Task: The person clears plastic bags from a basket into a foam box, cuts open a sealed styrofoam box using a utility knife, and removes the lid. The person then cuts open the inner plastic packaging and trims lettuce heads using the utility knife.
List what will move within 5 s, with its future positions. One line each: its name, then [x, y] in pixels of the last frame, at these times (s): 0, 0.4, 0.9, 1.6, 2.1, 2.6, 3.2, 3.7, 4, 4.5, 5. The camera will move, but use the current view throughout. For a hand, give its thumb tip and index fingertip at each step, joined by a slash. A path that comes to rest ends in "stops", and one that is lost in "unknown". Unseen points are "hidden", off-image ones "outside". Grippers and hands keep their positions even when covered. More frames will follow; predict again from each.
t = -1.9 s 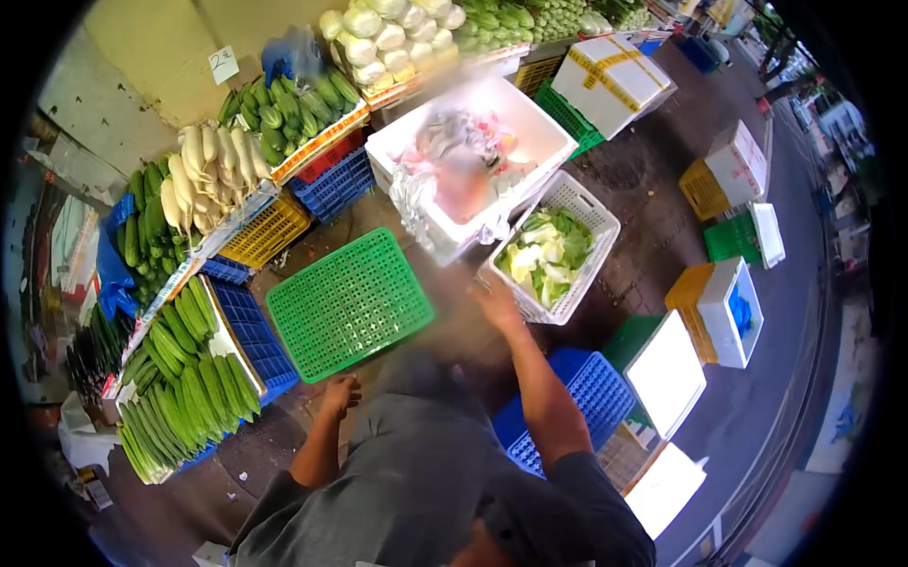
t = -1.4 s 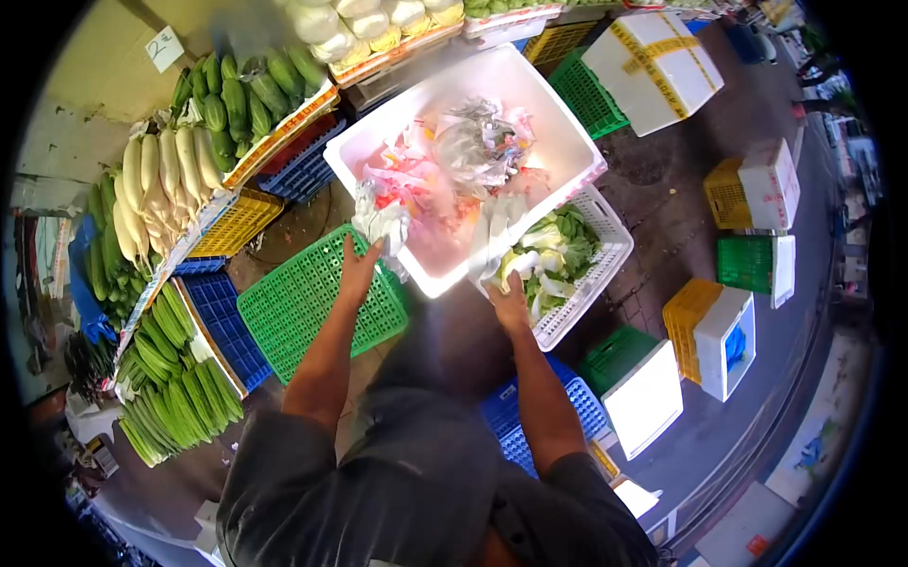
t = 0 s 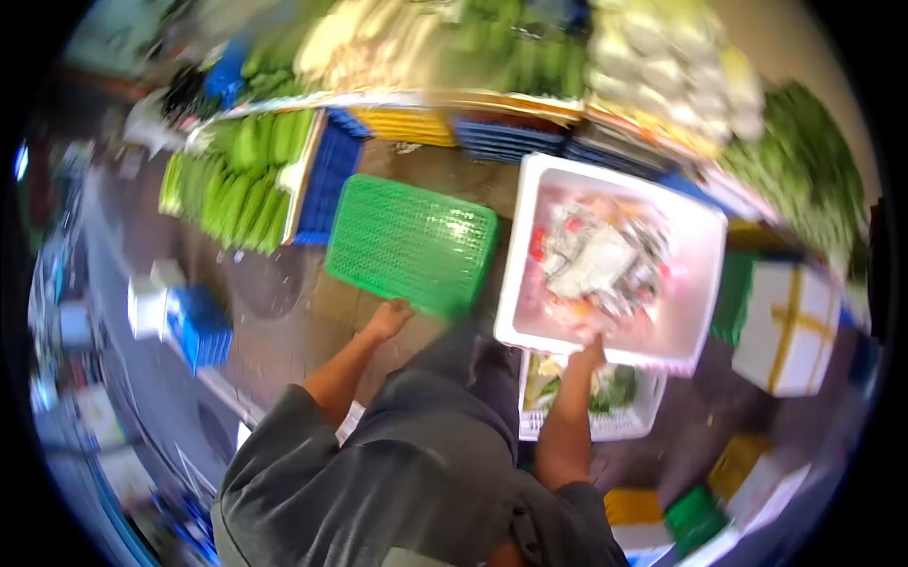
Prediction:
white foam box with red print: [610, 265] [608, 298] [468, 262] [193, 268] [177, 335] [159, 369] [188, 372] [200, 373] [199, 373] [202, 376] [210, 378]
translucent white plastic bag: hidden hidden hidden hidden hidden [160, 317] [160, 317] [177, 319] [170, 326] [169, 333] [169, 333]
cream paper sheet: hidden hidden hidden hidden hidden hidden hidden [163, 329] [163, 329] [163, 329] [186, 320]
left hand: [411, 311]/[405, 307] [364, 404]/[367, 411] [312, 377]/[316, 374] [197, 387]/[205, 383] [165, 412]/[170, 414] [164, 400]/[169, 403] [170, 379]/[175, 383] [171, 371]/[178, 376] [172, 374]/[178, 379] stops
right hand: [600, 331]/[593, 338] [610, 386]/[613, 384] [475, 406]/[485, 388] [167, 280]/[171, 263] [158, 304]/[158, 299] [152, 342]/[156, 336] [168, 304]/[166, 300] [174, 305]/[174, 304] [171, 328]/[173, 326] [158, 335]/[160, 335] [184, 320]/[185, 317]

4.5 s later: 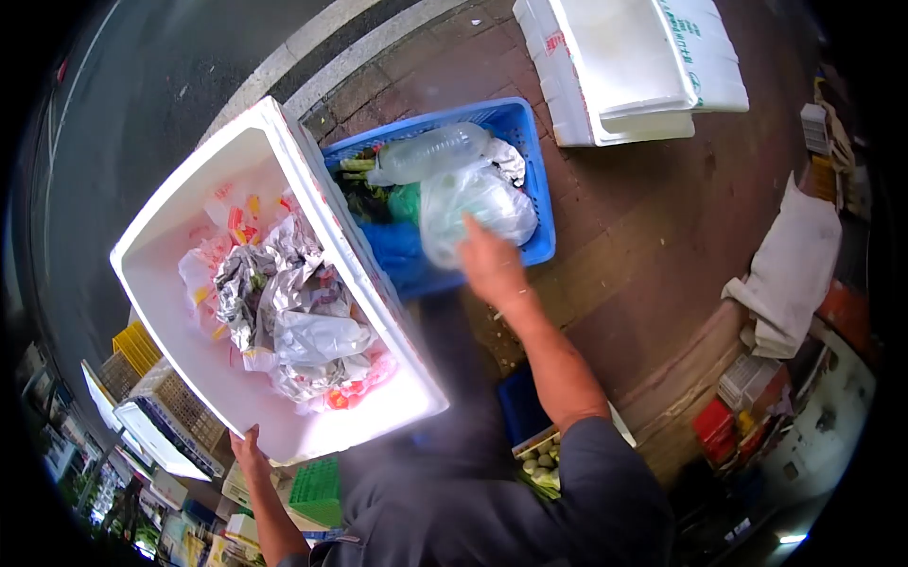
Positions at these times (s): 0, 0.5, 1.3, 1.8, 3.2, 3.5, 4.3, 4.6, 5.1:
translucent white plastic bag: [475, 213] [475, 213] [475, 213] [475, 213] [475, 213] [469, 197] [480, 199] [512, 211] [506, 187]
cream paper sheet: [505, 159] [498, 150] [479, 163] [434, 180] [267, 265] stops
large clear plastic bottle: [431, 153] [431, 153] [431, 153] [431, 153] [387, 162] [373, 201] stops
right hand: [462, 242]/[466, 226] [497, 164]/[504, 162] [481, 173]/[485, 172] [447, 225]/[448, 227] [407, 180]/[422, 161] [426, 214]/[441, 192] [507, 202]/[503, 193] [542, 210]/[532, 194] [485, 164]/[471, 143]

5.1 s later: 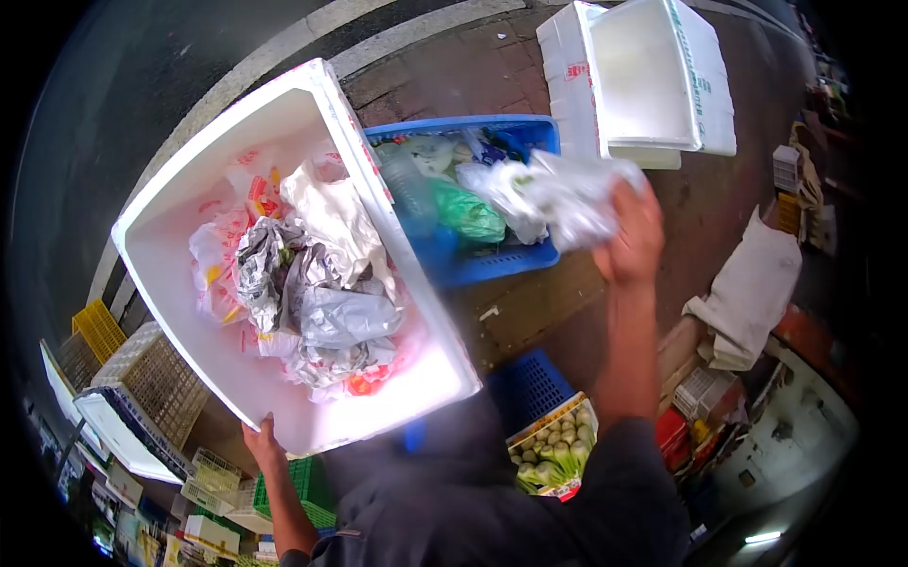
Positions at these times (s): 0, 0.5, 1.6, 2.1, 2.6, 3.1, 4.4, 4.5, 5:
translucent white plastic bag: [567, 196] [453, 156] stops
large white paper sheet: [514, 213] [514, 213] [529, 201] [559, 238] [292, 277] stops
right hand: [617, 179]/[603, 160] [534, 191]/[542, 172] [561, 207]/[564, 208] [638, 297]/[633, 291] [465, 371]/[456, 352] [477, 228]/[482, 225] [516, 237]/[526, 217] [504, 229]/[512, 210] [483, 241]/[484, 247]

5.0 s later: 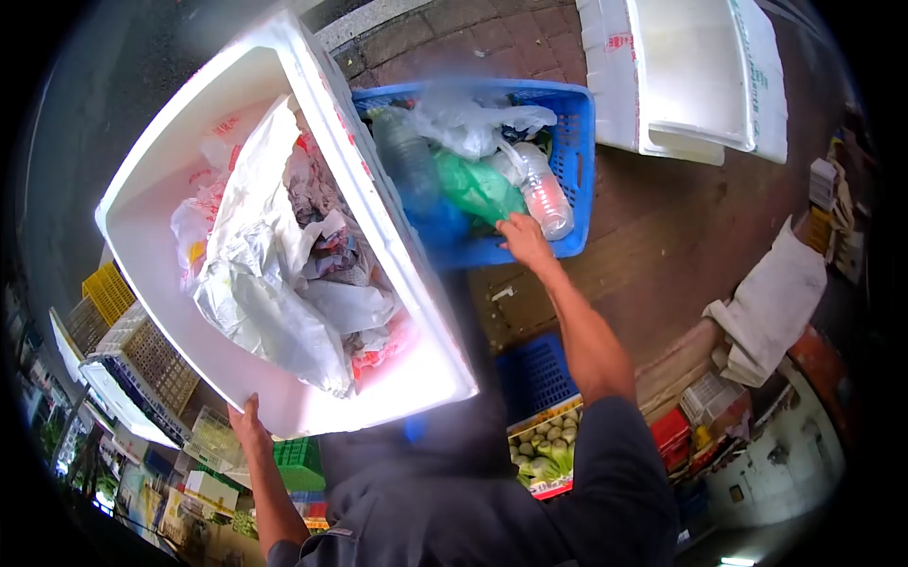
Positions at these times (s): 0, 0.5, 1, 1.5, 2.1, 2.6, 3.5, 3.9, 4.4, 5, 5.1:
white foam box with red print: [287, 238] [282, 239] [275, 243] [281, 241] [280, 239] [279, 240] [280, 238] [279, 239] [277, 245] [274, 255] [275, 256]
green plastic bag: [480, 189] [469, 209] [471, 242] [506, 191] [449, 163] [449, 147] [464, 187] [449, 182] [456, 208] [458, 252] [488, 263]
right hand: [498, 223]/[499, 229] [535, 276]/[516, 273] [716, 326]/[691, 309] [676, 302]/[668, 294] [450, 193]/[455, 181] [436, 197]/[441, 185] [491, 213]/[491, 212] [456, 205]/[462, 196] [483, 224]/[480, 229] [522, 277]/[515, 263] [623, 289]/[608, 278]

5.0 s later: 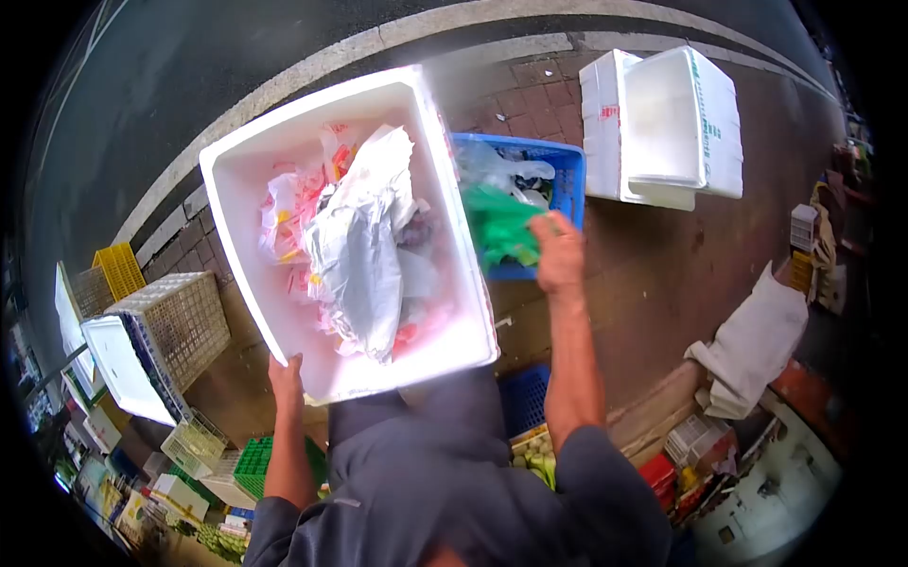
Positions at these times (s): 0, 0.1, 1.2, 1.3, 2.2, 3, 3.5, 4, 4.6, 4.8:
white foam box with red print: [350, 234] [349, 237] [351, 223] [348, 223] [353, 231] [345, 252] [334, 248] [345, 249] [625, 235] [805, 196]
green plastic bag: [502, 227] [523, 223] [509, 233] stops
crumpled white wrapper: hidden hidden hidden hidden [536, 210] [346, 268] [353, 197] [349, 225] [802, 144] [802, 144]
green utility knife: hidden hidden hidden hidden hidden hidden [370, 216] [379, 256] hidden hidden
left hand: [299, 358]/[289, 342] [296, 357]/[286, 342] [300, 354]/[286, 341] [300, 352]/[287, 341] [299, 355]/[288, 341] [298, 355]/[287, 343] [292, 356]/[281, 343] [289, 363]/[281, 343] [388, 341]/[385, 302] [707, 216]/[690, 190]
right hand: [541, 233]/[537, 229] [593, 230]/[586, 227] [456, 165]/[459, 152] [440, 156]/[445, 146] [555, 222]/[560, 216] [378, 381]/[368, 369] [345, 262]/[355, 223] [360, 292]/[374, 264] [579, 403]/[590, 395] [608, 393]/[607, 389]

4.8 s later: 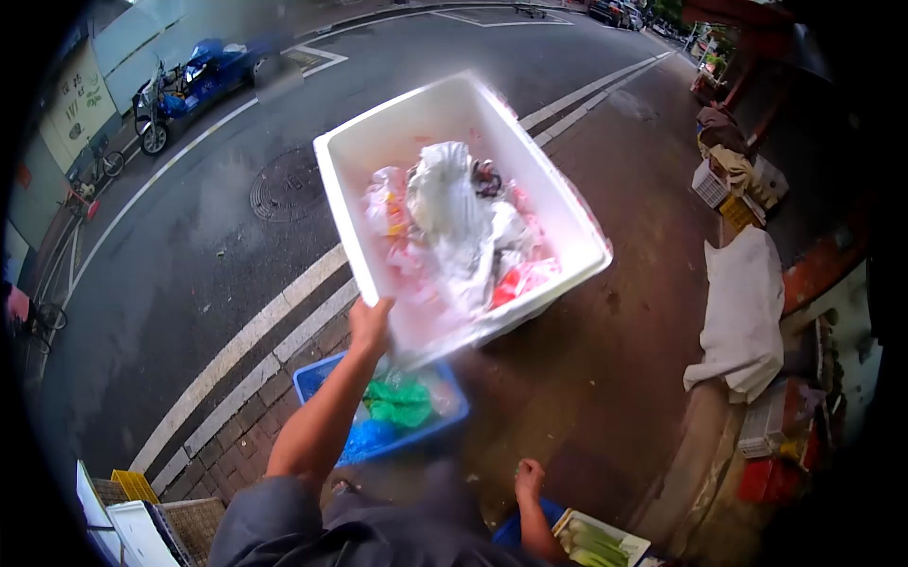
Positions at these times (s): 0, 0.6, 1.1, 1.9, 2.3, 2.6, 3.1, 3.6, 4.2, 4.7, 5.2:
white foam box with red print: [461, 220] [521, 193] [514, 184] [486, 210] [486, 210] hidden hidden hidden hidden hidden hidden
left hand: [389, 299]/[387, 294] [484, 216]/[466, 224] [466, 231]/[450, 238] [336, 500]/[345, 508] [356, 542]/[369, 544] outside outside outside unknown
right hand: [521, 462]/[522, 460] [526, 489]/[525, 489] [542, 453]/[541, 455] [464, 375]/[467, 375] [366, 384]/[361, 378] [287, 426]/[288, 424] [224, 481]/[222, 480] outside unknown

